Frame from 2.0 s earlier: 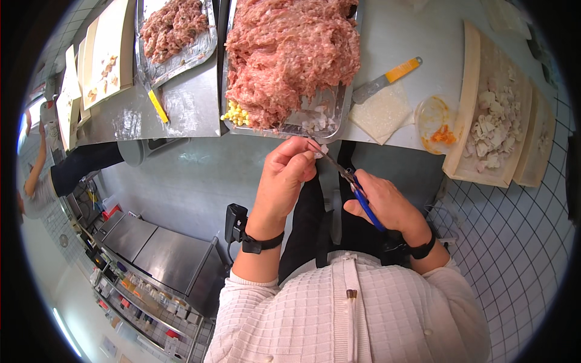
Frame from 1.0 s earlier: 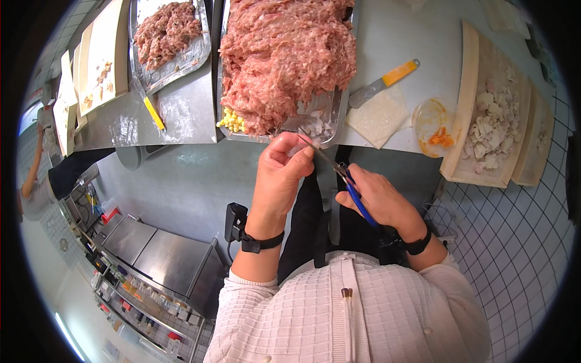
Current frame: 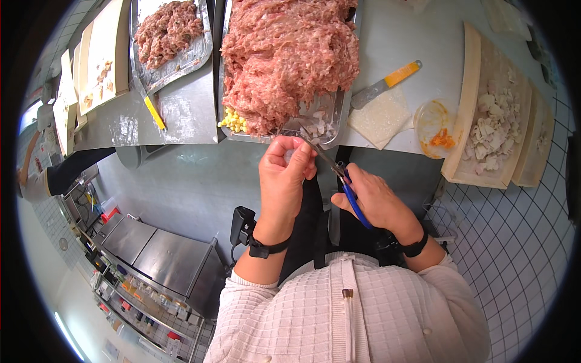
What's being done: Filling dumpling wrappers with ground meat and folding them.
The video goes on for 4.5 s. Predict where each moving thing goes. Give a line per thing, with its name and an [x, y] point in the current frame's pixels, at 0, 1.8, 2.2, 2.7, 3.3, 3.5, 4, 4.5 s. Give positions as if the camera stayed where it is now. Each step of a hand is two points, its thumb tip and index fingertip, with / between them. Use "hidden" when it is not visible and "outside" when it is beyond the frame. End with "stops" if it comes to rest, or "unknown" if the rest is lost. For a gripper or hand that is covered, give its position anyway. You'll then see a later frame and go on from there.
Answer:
left hand: [305, 143]/[304, 145] [313, 151]/[309, 149] [311, 146]/[309, 144] stops

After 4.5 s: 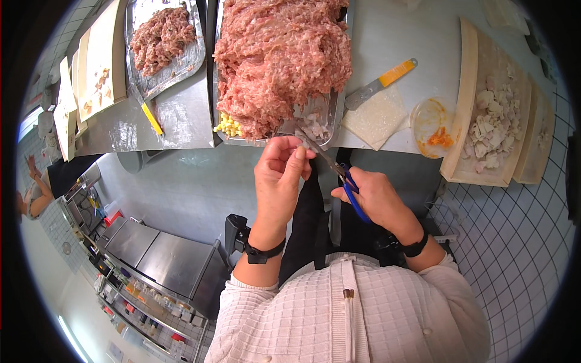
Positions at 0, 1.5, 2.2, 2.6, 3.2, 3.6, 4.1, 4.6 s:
left hand: [303, 146]/[303, 145] [299, 142]/[295, 133] [309, 148]/[308, 143] [299, 148]/[294, 139] [293, 148]/[286, 145] [307, 154]/[299, 149] [298, 148]/[300, 146] [307, 153]/[306, 152]
right hand: [333, 194]/[354, 183] [345, 187]/[352, 193] [336, 200]/[361, 180] [341, 190]/[367, 172] [340, 206]/[363, 188] [334, 204]/[357, 187] stops

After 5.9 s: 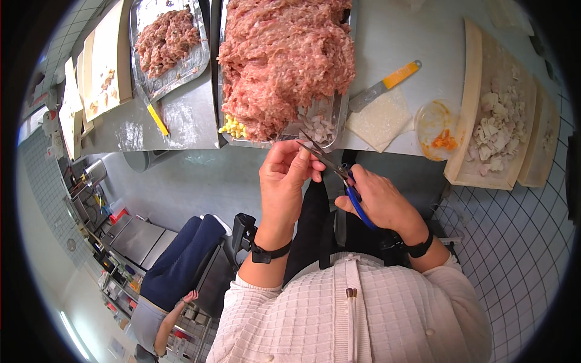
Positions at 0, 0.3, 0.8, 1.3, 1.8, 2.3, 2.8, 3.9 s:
blue-handled scissors: [345, 177] [344, 178] [345, 175] [343, 176] [447, 161] [467, 158] [399, 166] [350, 169]
left hand: [305, 150]/[307, 144] [306, 152]/[306, 149] [306, 150]/[308, 151] [301, 141]/[300, 140] [299, 137]/[300, 138] [309, 124]/[299, 129] [307, 132]/[301, 135] [310, 148]/[303, 150]
right hand: [335, 203]/[358, 184] [334, 203]/[356, 183] [336, 194]/[358, 181] [348, 194]/[351, 203] [431, 180]/[431, 180] [451, 167]/[457, 171] [387, 190]/[408, 179] [340, 191]/[367, 179]

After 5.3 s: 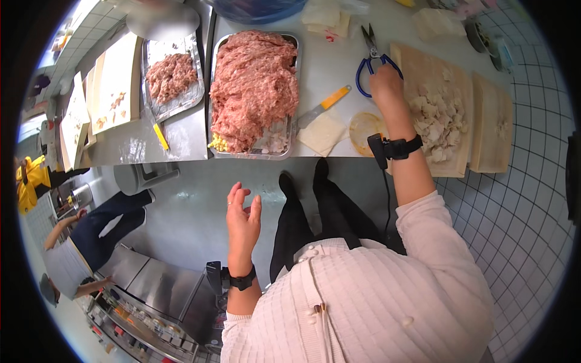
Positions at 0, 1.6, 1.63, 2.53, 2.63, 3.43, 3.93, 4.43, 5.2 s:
blue-handled scissors: [374, 56] [363, 61] stops
yellow-handled metal spatula: [323, 106] [323, 106] [323, 106] [343, 108] [344, 107] [273, 171] [274, 159] [279, 146] [296, 138]
square dumpling wrapper: hidden [331, 151] [324, 156] [237, 203] [236, 201] [238, 188] [241, 182] [242, 180] [246, 180]
left hand: [252, 196]/[252, 190] [260, 179]/[274, 173] [265, 175]/[282, 168] [223, 197]/[245, 183] [220, 198]/[241, 181] [220, 181]/[239, 168] [224, 177]/[244, 162] [224, 176]/[242, 159] [229, 176]/[246, 160]
right hand: [373, 73]/[382, 72] [333, 142]/[332, 143] [328, 148]/[327, 148] [349, 105]/[347, 101] [350, 109]/[348, 103] [281, 201]/[274, 177] [276, 169]/[271, 158] [276, 149]/[270, 143] [310, 131]/[301, 130]

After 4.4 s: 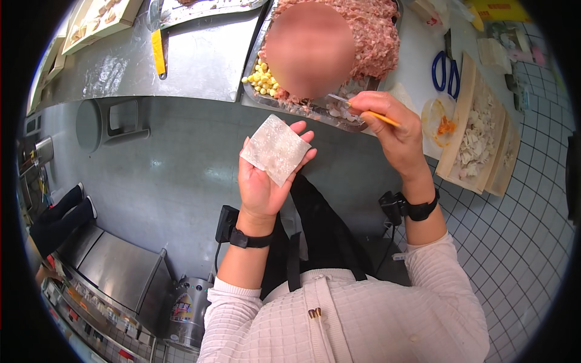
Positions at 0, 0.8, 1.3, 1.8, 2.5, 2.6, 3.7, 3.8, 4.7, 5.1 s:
yellow-handled metal spatula: [368, 112] [393, 109] [376, 114] [369, 111] [358, 108] [358, 113] [337, 189] [345, 177] [320, 172] [143, 149]
square dumpling wrapper: [275, 150] [279, 150] [294, 149] [289, 148] [274, 153] [274, 152] [276, 158] [292, 161] [282, 180] [139, 157]
dab of ground meat filling: hidden [340, 104] [331, 109] [323, 91] [309, 118] [309, 122] hidden hidden hidden hidden
left hand: [246, 138]/[283, 117] [252, 140]/[286, 120] [271, 136]/[303, 122] [267, 137]/[298, 122] [251, 144]/[282, 125] [252, 144]/[283, 125] [258, 134]/[281, 131] [272, 143]/[295, 148] [228, 145]/[298, 154] [89, 150]/[172, 129]
right hand: [362, 115]/[358, 103] [418, 107]/[401, 101] [399, 111]/[384, 107] [378, 119]/[376, 109] [384, 94]/[368, 96] [385, 100]/[369, 101] [355, 202]/[351, 193] [365, 182]/[357, 173] [279, 213]/[273, 156] [133, 185]/[133, 146]

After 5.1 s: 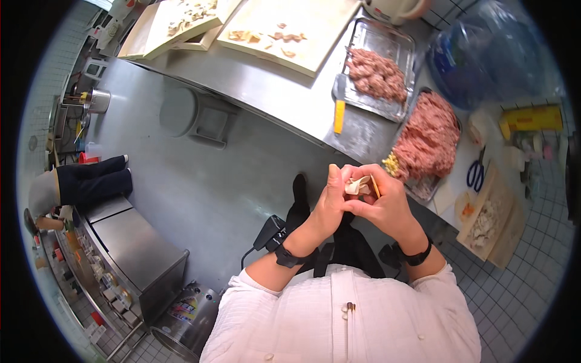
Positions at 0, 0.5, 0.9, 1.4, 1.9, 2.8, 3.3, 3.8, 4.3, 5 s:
yellow-handled metal spatula: [375, 186] [290, 102] [366, 143] [422, 181] [450, 204] [442, 209] [420, 195] [426, 184] [443, 193] [453, 201]
square dumpling wrapper: [358, 186] [279, 106] hidden hidden hidden hidden hidden hidden hidden hidden
square dumpling wrapper: hidden hidden hidden hidden [440, 200] [395, 220] [380, 212] [376, 203] [384, 209] [383, 211]
dab of ground meat filling: hidden hidden hidden hidden hidden hidden hidden [403, 187] [420, 187] [432, 192]
left hand: [325, 166]/[366, 178] [234, 90]/[286, 83] [259, 98]/[289, 99] [381, 182]/[380, 180] [415, 210]/[418, 207] [390, 204]/[407, 205] [371, 199]/[387, 197] [365, 193]/[383, 187] [372, 193]/[394, 199] [375, 196]/[394, 200]
right hand: [347, 198]/[353, 179] [279, 109]/[281, 98] [298, 60]/[300, 44] [443, 185]/[444, 185] [442, 200]/[441, 198] [449, 215]/[445, 208] [419, 198]/[420, 191] [437, 181]/[427, 182] [458, 190]/[449, 188] [467, 200]/[459, 198]

